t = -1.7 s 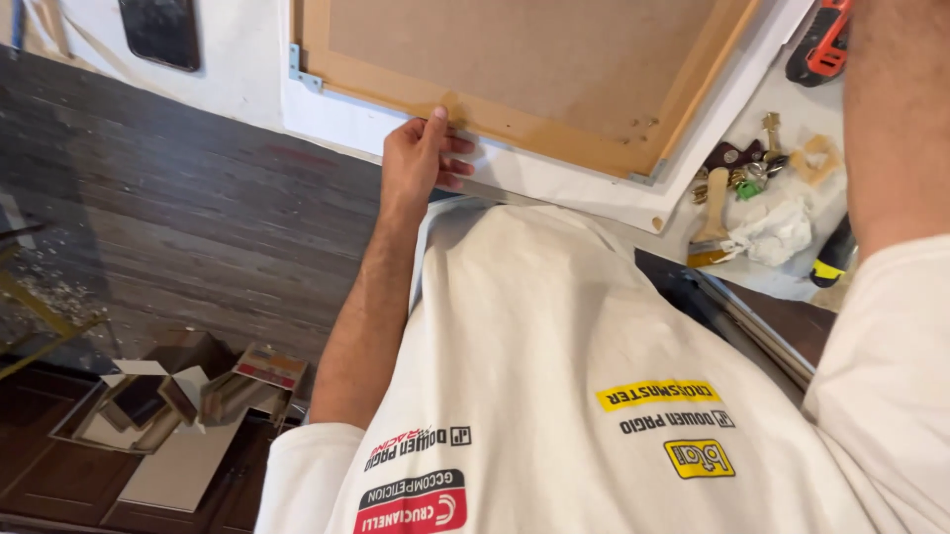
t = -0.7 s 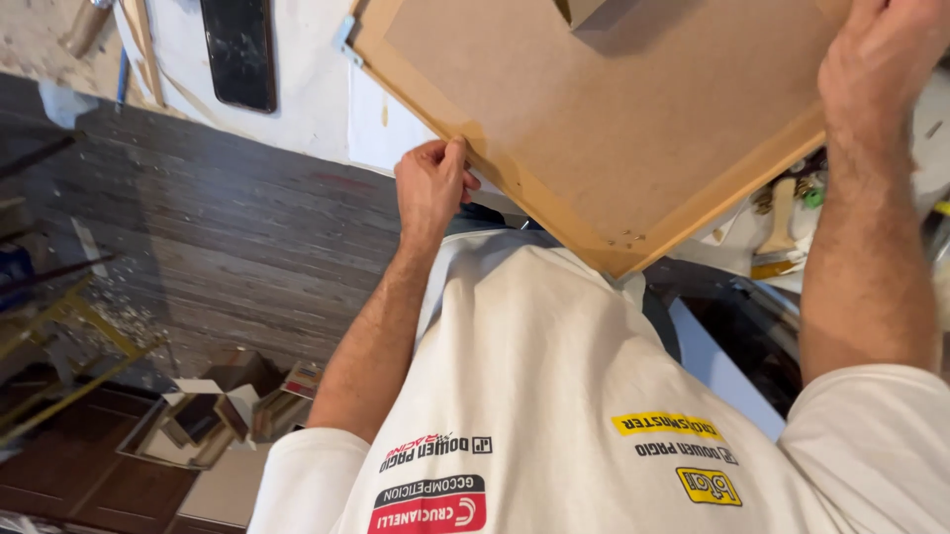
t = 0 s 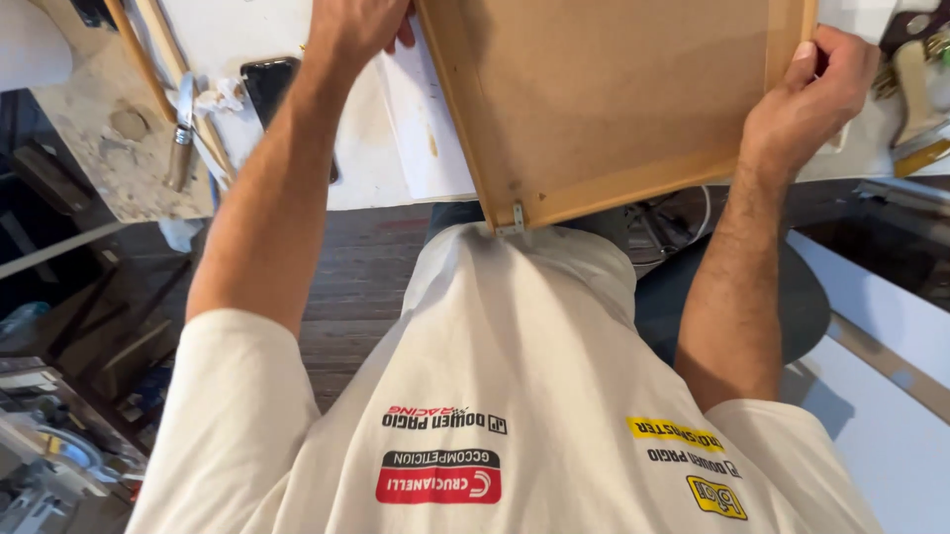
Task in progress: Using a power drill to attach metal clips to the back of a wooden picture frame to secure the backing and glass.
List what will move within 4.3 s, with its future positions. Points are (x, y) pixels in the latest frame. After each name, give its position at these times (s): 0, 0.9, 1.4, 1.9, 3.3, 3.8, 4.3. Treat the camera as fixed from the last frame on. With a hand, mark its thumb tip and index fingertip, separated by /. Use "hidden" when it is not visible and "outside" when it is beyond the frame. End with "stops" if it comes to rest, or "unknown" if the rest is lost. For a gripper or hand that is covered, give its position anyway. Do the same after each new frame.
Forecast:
metal L-shaped corner clip: (514, 224) (474, 157) (456, 155) (453, 165) (468, 160) stops
left hand: (410, 22)/(414, 58) (464, 152)/(463, 133) (451, 165)/(458, 169) (447, 178)/(455, 176) (468, 167)/(449, 163) stops
right hand: (818, 38)/(814, 39) (529, 152)/(518, 129) (481, 162)/(474, 141) (476, 151)/(470, 144) (481, 173)/(476, 166) stops

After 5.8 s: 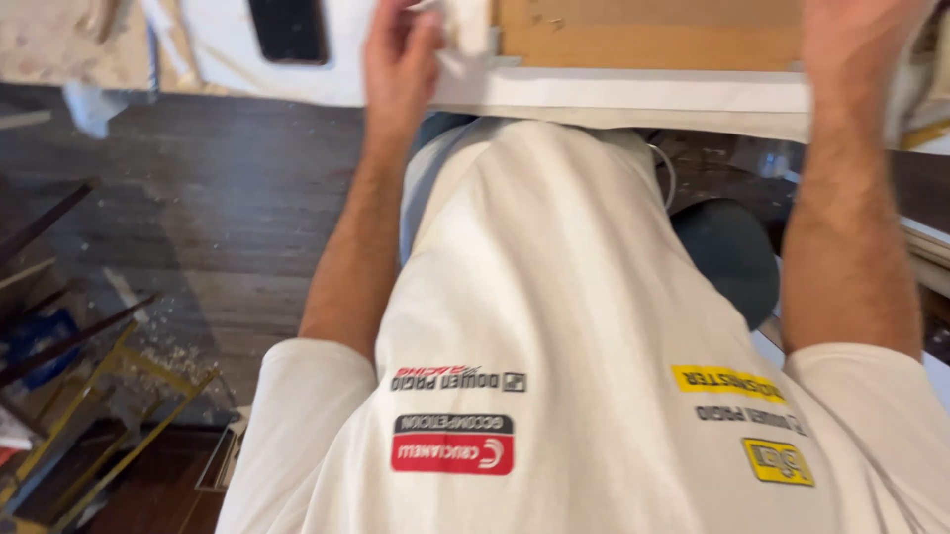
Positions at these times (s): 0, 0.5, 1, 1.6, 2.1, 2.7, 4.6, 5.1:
orange and black cordless drill: hidden outside outside outside outside outside (713, 23) (705, 30)
left hand: (436, 20)/(431, 12) outside outside/(446, 21) (416, 0)/(439, 19) outside outside (506, 63)/(490, 14) unknown

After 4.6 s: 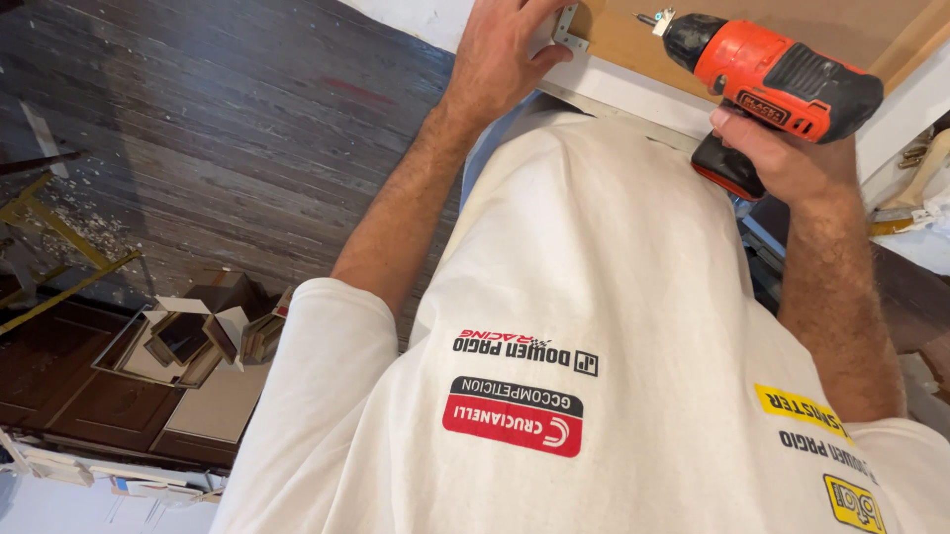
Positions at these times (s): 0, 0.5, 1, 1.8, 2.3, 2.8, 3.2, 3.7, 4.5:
metal L-shaped corner clip: (567, 33) (568, 33) (568, 33) (567, 31) (566, 30) (566, 30) (565, 28) (570, 27) (578, 4)
orange and black cordless drill: (764, 89) (756, 93) (749, 98) (747, 99) (744, 98) (743, 97) (739, 98) (734, 93) (654, 87)
right hand: (721, 110)/(733, 107) (712, 116)/(722, 105) (703, 119)/(716, 106) (703, 117)/(718, 107) (700, 117)/(713, 107) (700, 116)/(711, 101) (698, 119)/(708, 100) (694, 113)/(706, 105) (648, 124)/(656, 87)

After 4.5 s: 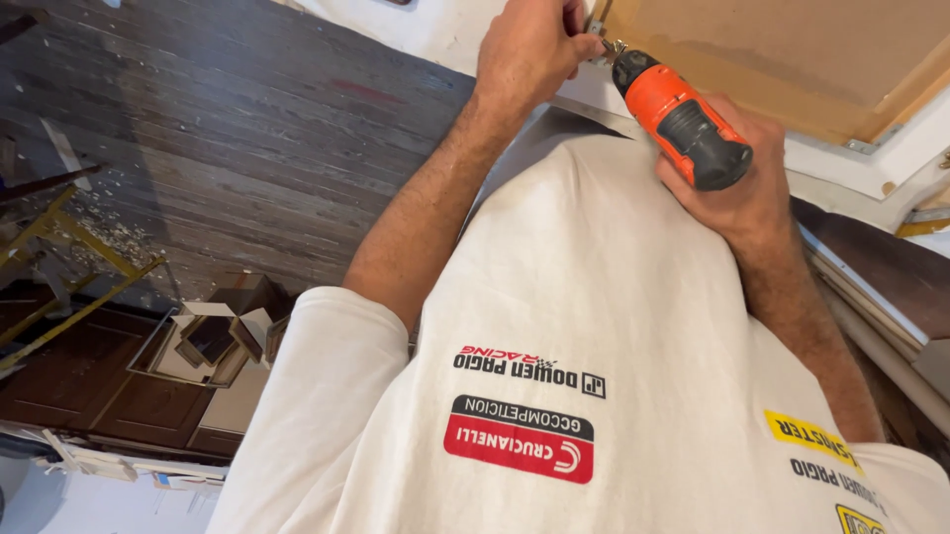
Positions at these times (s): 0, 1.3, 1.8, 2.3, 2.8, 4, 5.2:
orange and black cordless drill: (678, 119) (617, 125) (616, 125) (643, 112) (638, 116) (658, 123) (810, 163)
left hand: (597, 49)/(570, 47) (583, 42)/(573, 32) (581, 42)/(572, 32) (585, 44)/(574, 35) (584, 45)/(570, 36) (596, 49)/(570, 29) (704, 72)/(702, 71)
right hand: (672, 154)/(680, 119) (599, 153)/(636, 133) (603, 150)/(638, 132) (633, 154)/(657, 141) (633, 154)/(658, 140) (662, 148)/(668, 113) (776, 178)/(797, 157)

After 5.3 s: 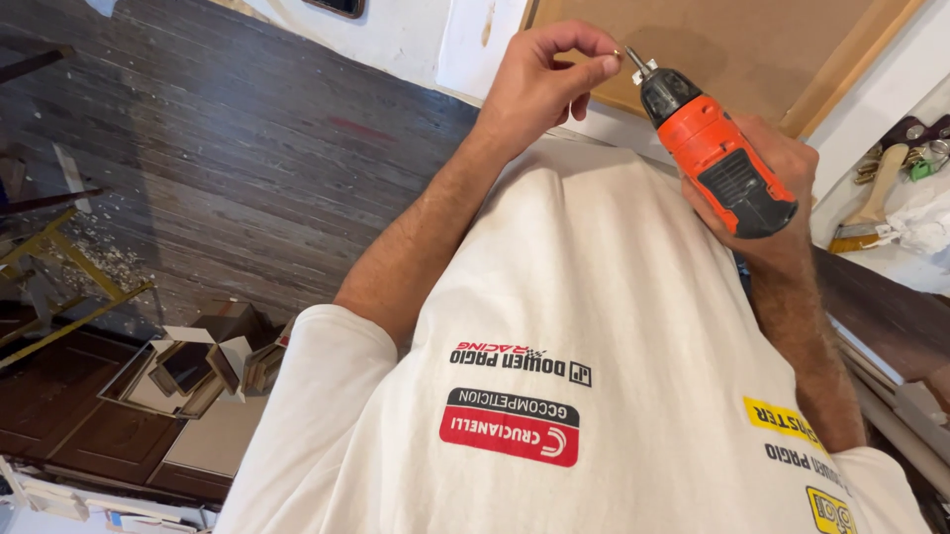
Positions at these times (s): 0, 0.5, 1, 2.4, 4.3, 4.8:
metal L-shaped corner clip: (523, 42) (523, 42) (523, 42) (525, 60) (535, 60) (538, 57)
orange and black cordless drill: (715, 151) (735, 154) (729, 162) (623, 132) (580, 118) (574, 120)
small brass screw: (617, 53) (622, 56) (611, 76) (540, 71) (518, 46) (521, 46)
left hand: (617, 62)/(614, 64) (622, 61)/(603, 55) (610, 61)/(601, 69) (538, 81)/(515, 37) (535, 65)/(512, 44) unknown
right hand: (689, 157)/(707, 145) (698, 157)/(714, 139) (691, 169)/(709, 162) (621, 159)/(616, 120) (597, 132)/(590, 117) (597, 136)/(585, 108)

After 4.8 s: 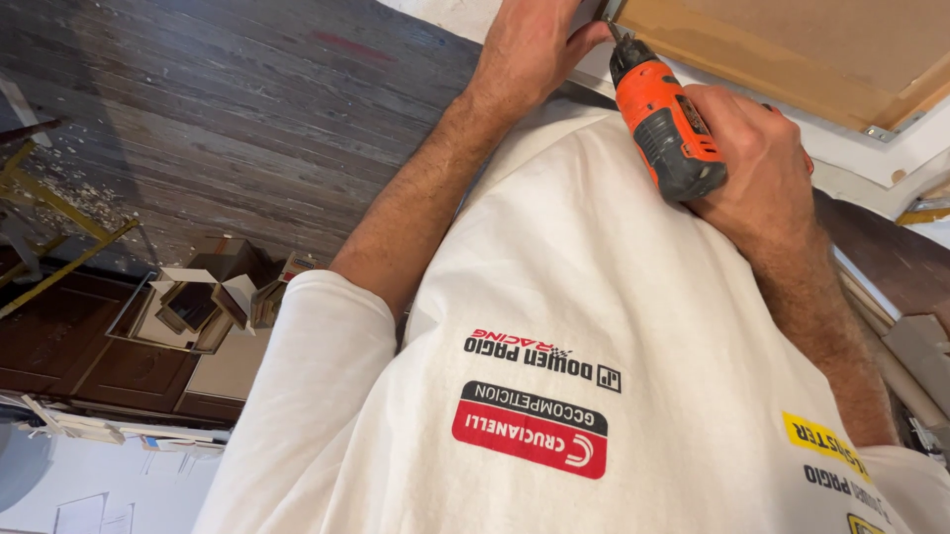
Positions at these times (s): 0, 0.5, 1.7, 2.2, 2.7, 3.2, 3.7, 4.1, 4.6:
orange and black cordless drill: (663, 119) (660, 122) (652, 112) (652, 111) (651, 111) (679, 136) (697, 168) (711, 171) (737, 181)
small brass screw: (609, 24) (610, 25) (597, 25) (597, 24) (598, 24) (613, 43) (631, 63) (637, 52) (644, 75)
right hand: (689, 140)/(679, 107) (686, 144)/(680, 109) (652, 134)/(685, 135) (653, 131)/(688, 135) (649, 127)/(686, 131) (713, 131)/(698, 100) (738, 155)/(711, 134) (754, 155)/(730, 135) (737, 171)/(739, 158)

